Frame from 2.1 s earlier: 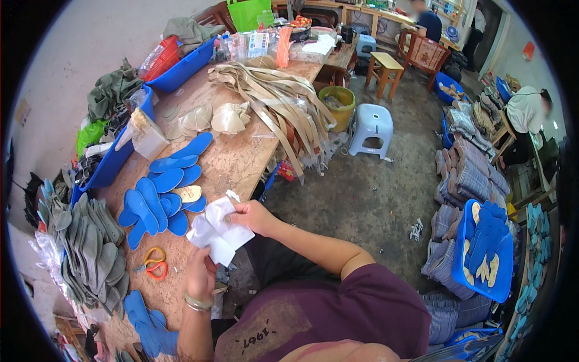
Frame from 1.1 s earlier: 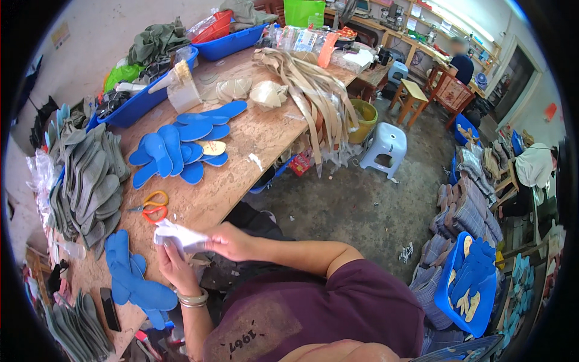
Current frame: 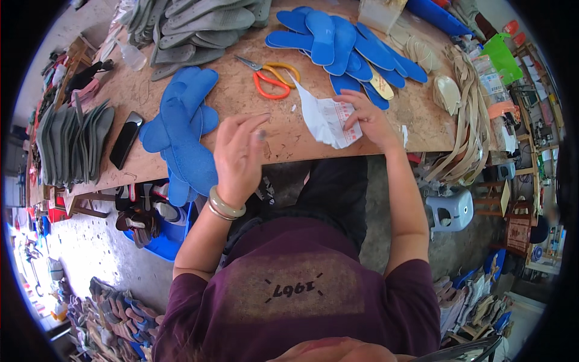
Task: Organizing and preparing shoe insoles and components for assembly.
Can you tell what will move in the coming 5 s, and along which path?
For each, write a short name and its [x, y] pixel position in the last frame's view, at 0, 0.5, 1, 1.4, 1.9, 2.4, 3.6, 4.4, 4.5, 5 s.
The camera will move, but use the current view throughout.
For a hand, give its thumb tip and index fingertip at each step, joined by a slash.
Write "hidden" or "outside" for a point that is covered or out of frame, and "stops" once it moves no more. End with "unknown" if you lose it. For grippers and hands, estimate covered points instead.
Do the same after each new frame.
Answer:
white paper slip with red heading: [327, 119] [333, 116] [314, 140] [311, 141] [301, 137] [303, 136] [304, 133] [418, 124] [416, 124] [415, 128]
orange and yellow scissors: [270, 76] [270, 76] [270, 76] [270, 76] [270, 76] [270, 76] [273, 65] [450, 132] [447, 129] [425, 123]
left hand: [263, 133]/[265, 121] [325, 129]/[338, 83] [293, 180]/[303, 169] [299, 186]/[310, 167] [290, 180]/[303, 162] [329, 191]/[323, 154] [300, 169]/[316, 144] [416, 156]/[423, 142] [417, 156]/[423, 140] [418, 170]/[422, 149]
right hand: [349, 124]/[347, 128] [349, 136]/[347, 136] [353, 99]/[346, 94] [333, 117]/[336, 101] [314, 99]/[317, 98] [314, 99]/[315, 95] [284, 78]/[280, 53] [448, 146]/[456, 130] [447, 144]/[454, 128] [440, 132]/[432, 117]

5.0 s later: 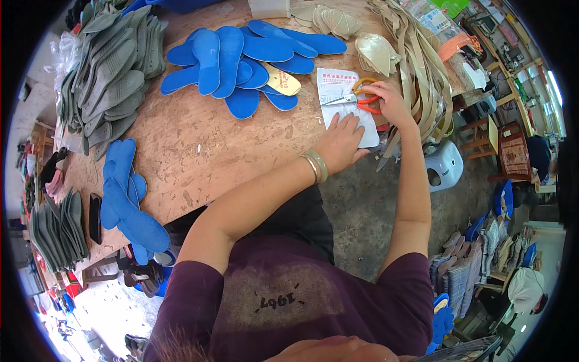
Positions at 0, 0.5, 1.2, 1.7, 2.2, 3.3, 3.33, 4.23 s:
orange and yellow scissors: [359, 97] [363, 110] [363, 84] [335, 80] [332, 84] [339, 71] stops
left hand: [364, 154]/[362, 128] [346, 167]/[352, 148] stops
right hand: [382, 99]/[367, 87] [384, 107]/[371, 96] [373, 95]/[369, 80] [341, 92]/[338, 73] [332, 89]/[334, 65] [355, 75]/[357, 62] [359, 74]/[362, 63] [386, 83]/[386, 76]

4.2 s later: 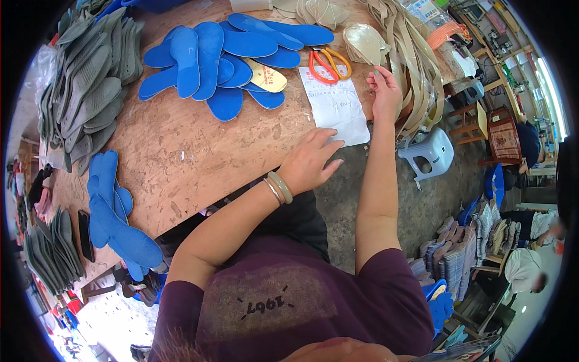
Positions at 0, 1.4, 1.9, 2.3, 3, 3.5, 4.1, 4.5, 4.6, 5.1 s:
left hand: [338, 163]/[342, 143] [382, 325]/[418, 292] [371, 264]/[392, 250] [334, 154]/[331, 132] [323, 150]/[322, 139] stops
right hand: [376, 74]/[375, 66] [380, 75]/[379, 68] [357, 86]/[356, 78] [348, 87]/[344, 82] [324, 23]/[325, 2] outside [364, 52]/[370, 29] stops

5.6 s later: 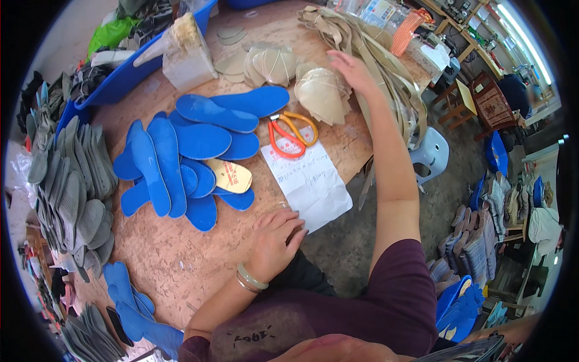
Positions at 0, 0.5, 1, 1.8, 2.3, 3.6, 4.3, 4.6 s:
fanned tied bundle of beige heel pieces: [322, 93] [309, 106] [301, 121] [325, 109] stops
thick tied stack of beige heel pieces: [378, 35] [378, 35] [378, 35] [378, 35] [378, 33] [381, 16] [242, 223] [216, 223]
right hand: [327, 64]/[330, 54] [305, 106]/[309, 59] [307, 141]/[301, 90] [375, 33]/[397, 26] [382, 35]/[401, 32] [404, 33]/[385, 16] [280, 227]/[259, 171] [273, 250]/[250, 193]

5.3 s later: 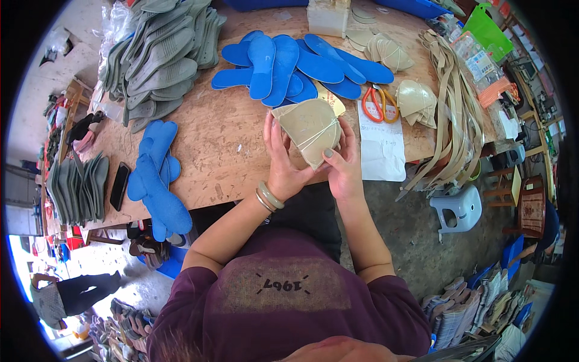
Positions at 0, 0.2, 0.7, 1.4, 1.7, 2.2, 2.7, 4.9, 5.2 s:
fanned tied bundle of beige heel pieces: [416, 102] [416, 102] [416, 102] [405, 104] [414, 102] [400, 96] [385, 86] [164, 148] [164, 148]
thick tied stack of beige heel pieces: [308, 130] [309, 130] [414, 46] [422, 58] stops
left hand: [327, 165]/[272, 117] [326, 168]/[271, 116] [321, 201]/[300, 145] [315, 208]/[316, 177] [316, 213]/[318, 182] [303, 209]/[307, 186] [280, 199]/[282, 184] [123, 218]/[115, 207] [133, 216]/[127, 203]
right hand: [325, 151]/[339, 119] [325, 151]/[340, 117] [432, 59]/[430, 50] [416, 96]/[428, 82] [425, 94]/[437, 91] [413, 87]/[439, 73] [388, 89]/[417, 68] [240, 346]/[202, 346] outside

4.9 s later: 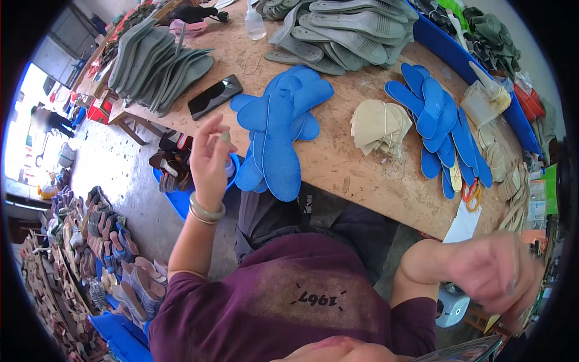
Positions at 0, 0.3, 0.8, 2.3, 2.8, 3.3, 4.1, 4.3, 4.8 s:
single beige heel piece: hidden hidden hidden [364, 155] [359, 157] [363, 164] [372, 175] [375, 178] [367, 176]
left hand: [224, 137]/[220, 117] [243, 145]/[242, 124] [335, 155]/[337, 131] [346, 176]/[353, 148] [344, 185]/[358, 157] [344, 192]/[358, 164] [358, 192]/[366, 176] [359, 184]/[364, 179] [359, 181]/[367, 191]
right hand: [504, 323]/[523, 311] [490, 355]/[497, 354] unknown

